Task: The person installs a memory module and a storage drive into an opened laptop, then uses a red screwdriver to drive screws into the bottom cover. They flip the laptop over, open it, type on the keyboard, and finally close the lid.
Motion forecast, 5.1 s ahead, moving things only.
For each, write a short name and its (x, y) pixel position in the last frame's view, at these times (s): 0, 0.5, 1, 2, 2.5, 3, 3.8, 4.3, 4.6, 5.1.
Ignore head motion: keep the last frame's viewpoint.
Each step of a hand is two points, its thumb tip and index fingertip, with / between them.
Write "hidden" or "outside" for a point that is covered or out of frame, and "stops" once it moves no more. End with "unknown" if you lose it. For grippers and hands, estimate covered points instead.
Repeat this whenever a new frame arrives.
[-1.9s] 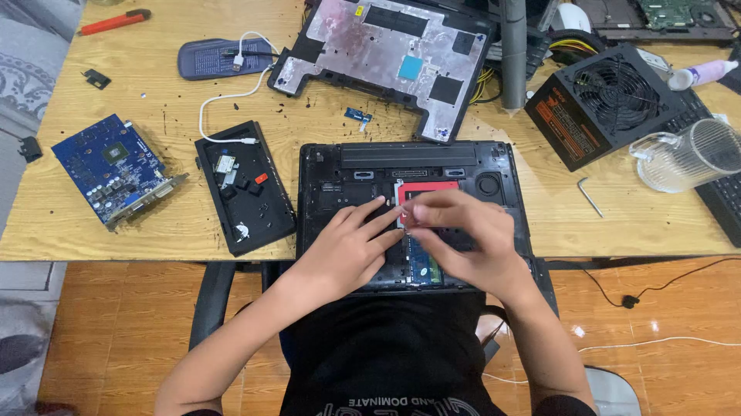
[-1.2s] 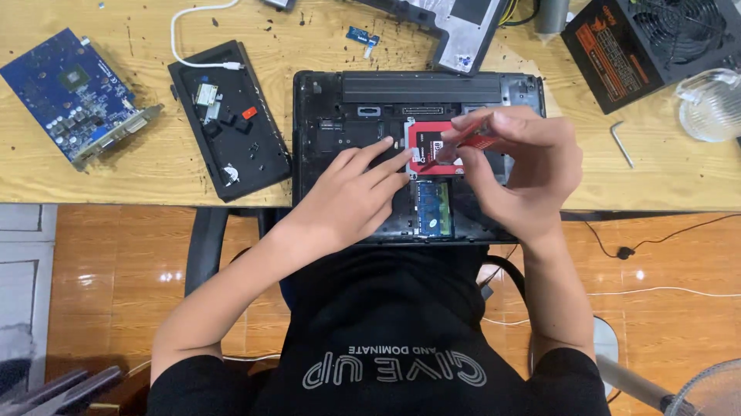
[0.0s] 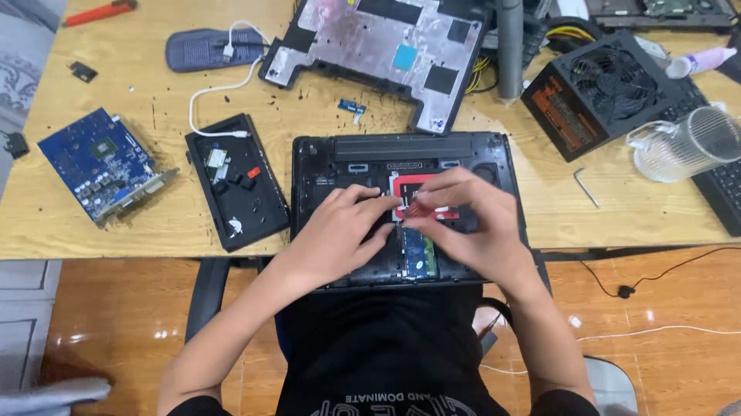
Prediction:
red screwdriver: (417, 209) (412, 196) (408, 200) (412, 204) (410, 206) (409, 205) (403, 202) (415, 210) (414, 204) (423, 212)
left hand: (389, 232)/(395, 202) (407, 216)/(411, 188) (405, 216)/(407, 200) (409, 232)/(412, 198) (406, 224)/(407, 203) (404, 226)/(410, 204) (404, 224)/(411, 196) (407, 235)/(414, 207) (410, 228)/(406, 208) (411, 235)/(411, 213)
right hand: (413, 222)/(426, 195) (413, 205)/(414, 174) (413, 203)/(410, 179) (413, 214)/(422, 193) (417, 215)/(414, 187) (418, 216)/(412, 186) (413, 220)/(405, 169) (412, 229)/(401, 186) (406, 232)/(400, 181) (412, 235)/(408, 180)

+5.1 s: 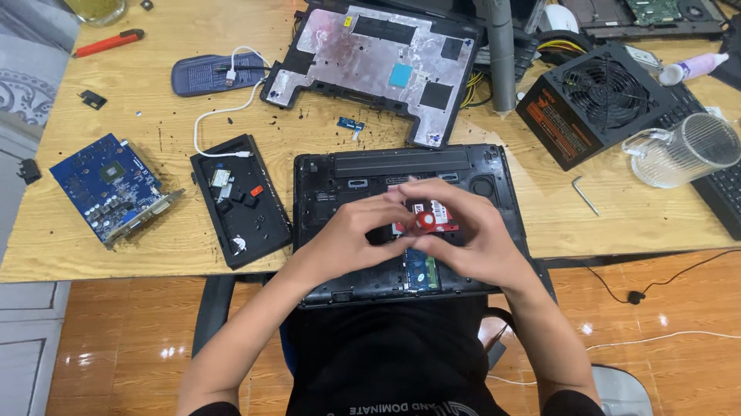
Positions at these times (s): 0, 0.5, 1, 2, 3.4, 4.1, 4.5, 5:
red screwdriver: (421, 222) (407, 226) (414, 224) (413, 213) (404, 220) (409, 216) stops
left hand: (410, 244)/(410, 223) (406, 246)/(414, 221) (410, 245)/(414, 213) (367, 250)/(388, 229) (370, 264)/(394, 228) stops
right hand: (411, 246)/(404, 192) (409, 242)/(401, 213) (425, 232)/(423, 210) (400, 227)/(409, 188) (407, 222)/(402, 204) (413, 224)/(418, 204) (414, 223)/(420, 201) (404, 222)/(423, 202)

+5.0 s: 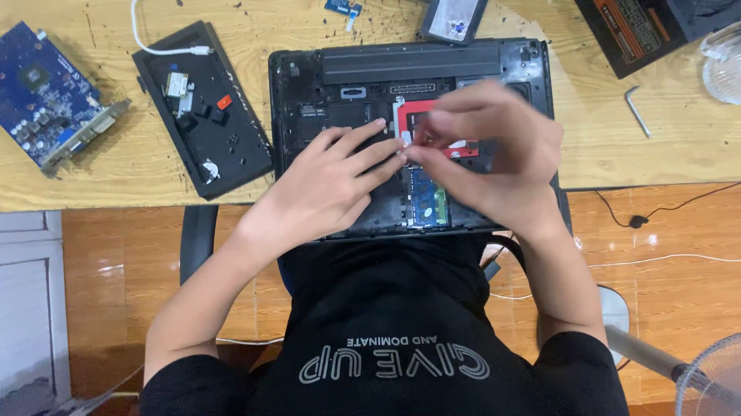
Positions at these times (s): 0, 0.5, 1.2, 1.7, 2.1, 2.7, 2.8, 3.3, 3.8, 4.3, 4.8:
red screwdriver: (426, 138) (417, 143) (412, 149) (412, 144) (422, 136) (417, 134) (426, 129) (420, 134) (407, 141) (412, 134) (414, 133)
right hand: (414, 147)/(442, 120) (414, 156)/(430, 127) (411, 160)/(429, 139) (414, 151)/(432, 135) (409, 154)/(443, 127) (428, 140)/(435, 110) (424, 135)/(442, 102) (420, 141)/(421, 102) (410, 157)/(408, 125) (410, 145)/(413, 118) (419, 155)/(428, 125)

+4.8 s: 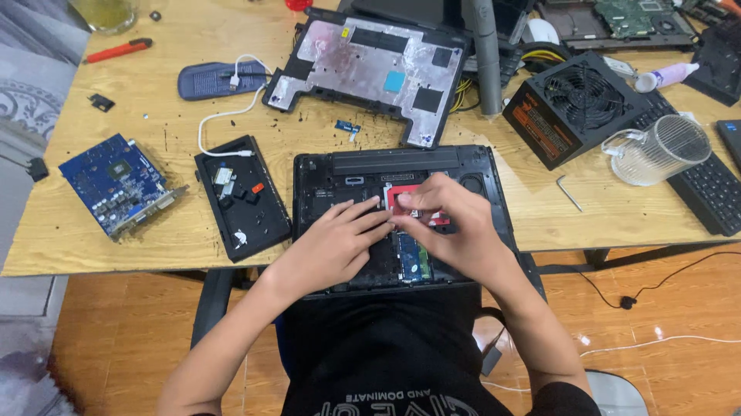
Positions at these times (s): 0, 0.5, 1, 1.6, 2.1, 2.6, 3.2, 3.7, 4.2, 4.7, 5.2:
red screwdriver: (399, 208) (394, 215) (401, 213) (403, 212) (440, 198) (508, 181) (489, 193) (433, 205) (425, 222) (421, 221) (429, 233)
laptop bottom cover: (367, 69) (367, 69) (367, 69) (367, 69) (367, 69) (367, 69) (367, 69) (367, 69) (367, 69) (360, 100) (383, 137)
left hand: (366, 254)/(391, 223) (366, 253)/(389, 226) (366, 254)/(392, 227) (368, 275)/(380, 255) (410, 307)/(412, 255) (415, 291)/(394, 224) (434, 275)/(433, 213) (397, 226)/(402, 185) (389, 230)/(400, 213) (394, 227)/(397, 214) (388, 235)/(401, 217)
right hand: (404, 224)/(409, 202) (392, 231)/(390, 207) (402, 223)/(407, 196) (402, 226)/(410, 206) (441, 198)/(475, 171) (523, 166)/(559, 161) (494, 184)/(533, 177) (439, 212)/(450, 200) (428, 171)/(437, 141) (423, 196)/(429, 173) (444, 181)/(474, 150)

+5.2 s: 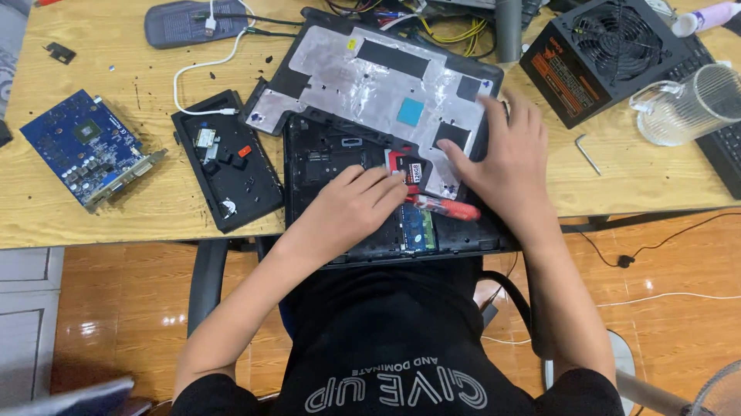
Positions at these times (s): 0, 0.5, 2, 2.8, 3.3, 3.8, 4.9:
red screwdriver: (431, 203) (434, 207) (434, 267) (418, 266) (402, 215) (401, 181) (407, 163)
laptop bottom cover: (380, 95) (388, 81) (389, 193) (399, 185) stops
left hand: (386, 206)/(400, 186) (388, 208)/(398, 189) (395, 239)/(402, 211) (374, 247)/(397, 206) (368, 193)/(384, 163) (367, 166)/(377, 148) (366, 170)/(379, 142)
right hand: (448, 144)/(483, 108) (469, 134)/(528, 42) (454, 271)/(442, 186) (450, 265)/(447, 194) (451, 260)/(445, 194) (459, 257)/(452, 193) (447, 162)/(437, 131)

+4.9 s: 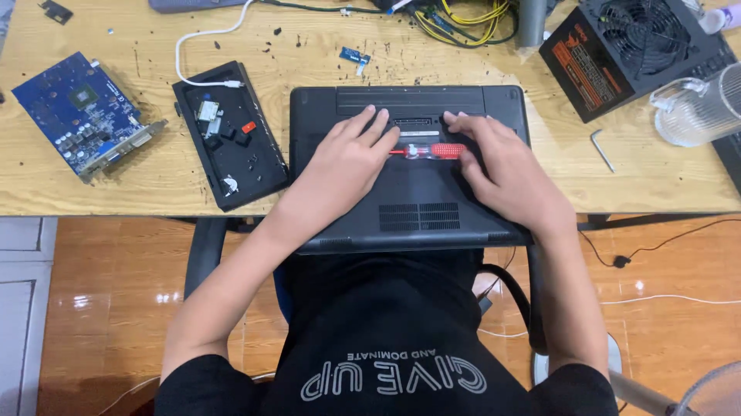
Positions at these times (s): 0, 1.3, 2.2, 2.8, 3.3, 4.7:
red screwdriver: (419, 151) (406, 212) (383, 186) (257, 94) (227, 108) (234, 107)
left hand: (376, 158)/(391, 128) (368, 210)/(390, 179) (343, 183)/(353, 147) (199, 171)/(196, 157) (183, 179)/(175, 169) (225, 159)/(214, 154)
right hand: (462, 152)/(454, 119) (459, 183)/(483, 129) (376, 233)/(365, 153) (236, 98)/(244, 97) (209, 118)/(216, 113) (214, 112)/(221, 110)

